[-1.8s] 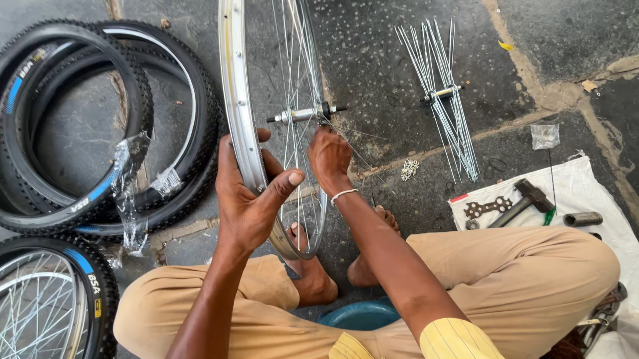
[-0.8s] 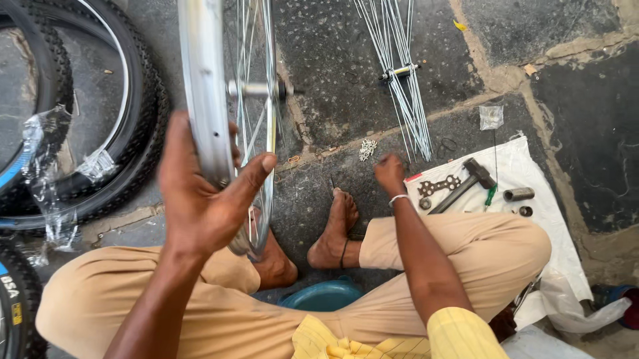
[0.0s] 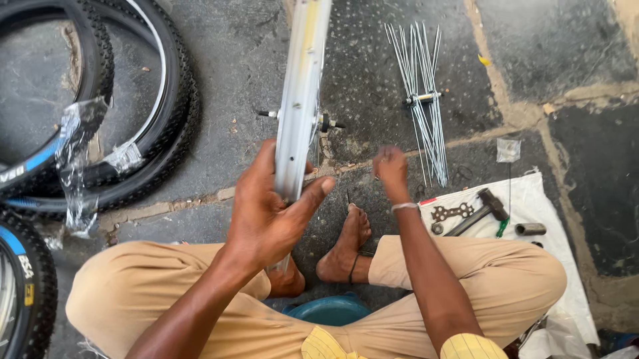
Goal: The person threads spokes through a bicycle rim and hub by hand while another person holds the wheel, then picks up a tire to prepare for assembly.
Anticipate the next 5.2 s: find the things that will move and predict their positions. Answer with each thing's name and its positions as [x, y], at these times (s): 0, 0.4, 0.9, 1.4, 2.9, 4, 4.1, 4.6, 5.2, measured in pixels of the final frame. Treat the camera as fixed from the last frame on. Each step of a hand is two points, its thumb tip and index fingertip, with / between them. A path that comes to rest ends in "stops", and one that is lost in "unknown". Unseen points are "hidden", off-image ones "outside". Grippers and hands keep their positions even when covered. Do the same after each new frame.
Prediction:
silver spoked bicycle wheel: [300, 118] [301, 128] [291, 136] [294, 141] [305, 133] [283, 120] [276, 123] [309, 115] [298, 127]
left hand: [332, 182]/[309, 159] [344, 189]/[318, 158] [346, 190]/[320, 158] [275, 162]/[274, 131] [252, 158]/[246, 127] [253, 165]/[214, 157] [257, 168]/[204, 162] [318, 172]/[304, 123] [330, 186]/[311, 157]
right hand: [377, 155]/[379, 150] [332, 152]/[326, 130] [313, 165]/[299, 121] [295, 165]/[273, 143] [274, 151]/[257, 172] [387, 101]/[383, 97] [405, 126]/[404, 135] [383, 188]/[383, 183] [383, 154]/[383, 153]

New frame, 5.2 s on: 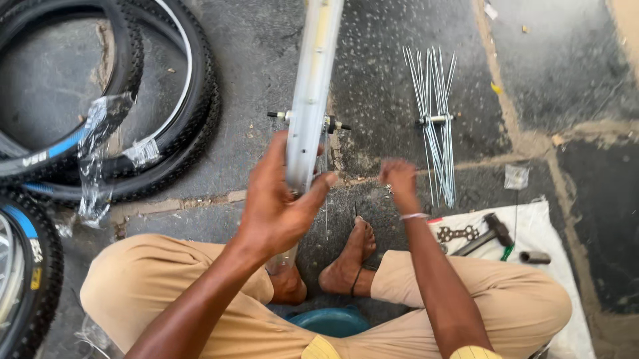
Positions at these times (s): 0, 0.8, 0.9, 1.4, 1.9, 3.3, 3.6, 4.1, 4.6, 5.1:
silver spoked bicycle wheel: [308, 118] [297, 126] [298, 125] [305, 123] [306, 126] [299, 121] [301, 121] [292, 111] [288, 113] [266, 107]
left hand: [333, 176]/[317, 148] [346, 182]/[331, 138] [348, 183]/[332, 139] [308, 157]/[307, 129] [246, 153]/[244, 125] [208, 170]/[209, 141] [209, 166]/[208, 138] [213, 203]/[223, 207] [303, 154]/[271, 110] [304, 154]/[266, 128]
right hand: [383, 161]/[383, 160] [328, 154]/[307, 118] [328, 154]/[307, 112] [346, 139]/[350, 126] [260, 159]/[245, 136] [223, 165]/[213, 158] [228, 165]/[217, 161] [276, 150]/[276, 139] [302, 163]/[299, 136] [298, 134]/[302, 138]

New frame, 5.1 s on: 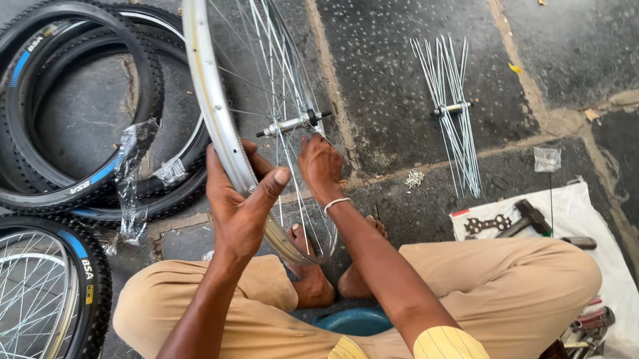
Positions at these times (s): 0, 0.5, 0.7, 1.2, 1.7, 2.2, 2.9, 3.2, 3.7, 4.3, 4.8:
silver spoked bicycle wheel: [264, 125] [270, 126] [278, 122] [269, 118] [263, 136] [284, 133] [282, 145] [273, 148] [269, 142] [272, 146] [289, 145]
left hand: [286, 171]/[250, 150] [291, 171]/[259, 151] [299, 172]/[267, 152] [291, 174]/[263, 140] [289, 170]/[264, 137] [310, 193]/[282, 151] [337, 200]/[311, 171] [334, 198]/[307, 169] [324, 195]/[302, 160] [234, 186]/[236, 145] [228, 187]/[227, 152]
right hand: [308, 142]/[313, 146] [320, 157]/[324, 149] [309, 154]/[315, 149] [310, 152]/[312, 149] [388, 154]/[391, 147] [404, 193]/[409, 189] [306, 167]/[306, 167] [302, 173]/[303, 166] [299, 166]/[304, 158] [254, 187]/[234, 171] [251, 184]/[231, 177]

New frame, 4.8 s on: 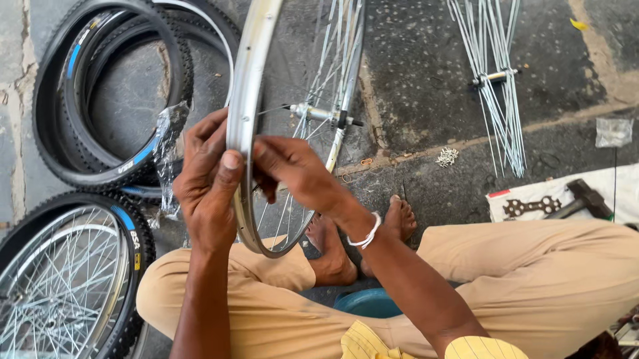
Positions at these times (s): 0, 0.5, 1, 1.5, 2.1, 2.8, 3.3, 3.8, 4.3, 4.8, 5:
silver spoked bicycle wheel: [298, 116] [299, 120] [294, 111] [272, 101] [285, 118] [301, 87] [309, 111] [287, 117] [288, 117] [284, 115] [290, 113]
left hand: [232, 158]/[233, 122] [236, 156]/[234, 124] [279, 189]/[241, 121] [298, 131]/[262, 116] [305, 155]/[266, 148] [352, 134]/[323, 114] [349, 155]/[325, 138] [345, 152]/[318, 128] [295, 129]/[289, 97] [222, 140]/[216, 110] [216, 142]/[209, 115]
right hand: [257, 157]/[238, 149] [256, 156]/[241, 162] [272, 95]/[255, 93] [457, 154]/[455, 157] [435, 173]/[440, 167] [411, 99]/[402, 90] [329, 150]/[322, 131] [304, 145]/[288, 122] [321, 97]/[326, 79] [250, 144]/[236, 136] [246, 145]/[237, 144]

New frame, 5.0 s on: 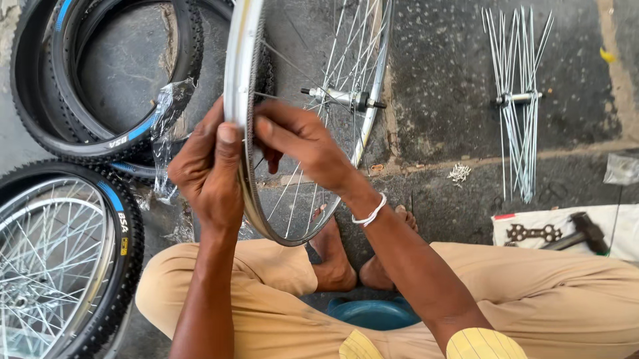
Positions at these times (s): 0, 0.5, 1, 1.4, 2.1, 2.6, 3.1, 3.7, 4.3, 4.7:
silver spoked bicycle wheel: [312, 102] [308, 98] [309, 95] [326, 63] [324, 110] [325, 107] [316, 104] [321, 110] [365, 115] [387, 125]
left hand: [229, 128]/[222, 96] [225, 124]/[223, 94] [230, 121]/[223, 90] [314, 111]/[265, 72] [336, 129]/[287, 85] [336, 164]/[301, 110] [345, 169]/[307, 120] [345, 181]/[313, 136] [370, 203]/[350, 156] [377, 220]/[367, 168]
right hand: [262, 133]/[250, 131] [259, 127]/[243, 131] [261, 137]/[251, 130] [394, 84]/[395, 66] [385, 146]/[383, 137] [327, 147]/[333, 111] [350, 125]/[353, 138] [377, 83]/[377, 88] [395, 112]/[393, 113] [393, 136]/[401, 115]

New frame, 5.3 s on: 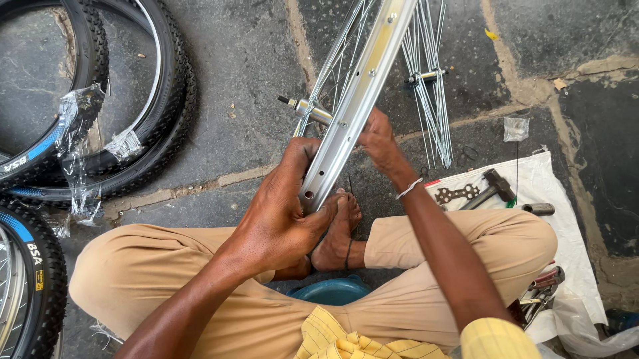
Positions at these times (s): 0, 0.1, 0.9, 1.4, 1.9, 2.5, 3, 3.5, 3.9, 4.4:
silver spoked bicycle wheel: [341, 115] [343, 115] [311, 107] [280, 105] [307, 93] [280, 107] [282, 106] [286, 97] [292, 109] [310, 109]
left hand: [340, 201]/[326, 158] [339, 201]/[328, 156] [330, 187]/[309, 144] [313, 172]/[287, 147] [345, 162]/[319, 119] [337, 160]/[314, 131] [335, 155]/[309, 129] [298, 133]/[299, 121] [253, 127]/[257, 91] [244, 130]/[242, 101]
right hand: [346, 131]/[347, 122] [342, 129]/[341, 121] [464, 111]/[445, 116] [388, 165]/[395, 162] [391, 163]/[395, 161] [302, 131]/[303, 126] [306, 131]/[307, 125] [323, 102]/[325, 98] [282, 132]/[254, 116] [270, 138]/[245, 124]

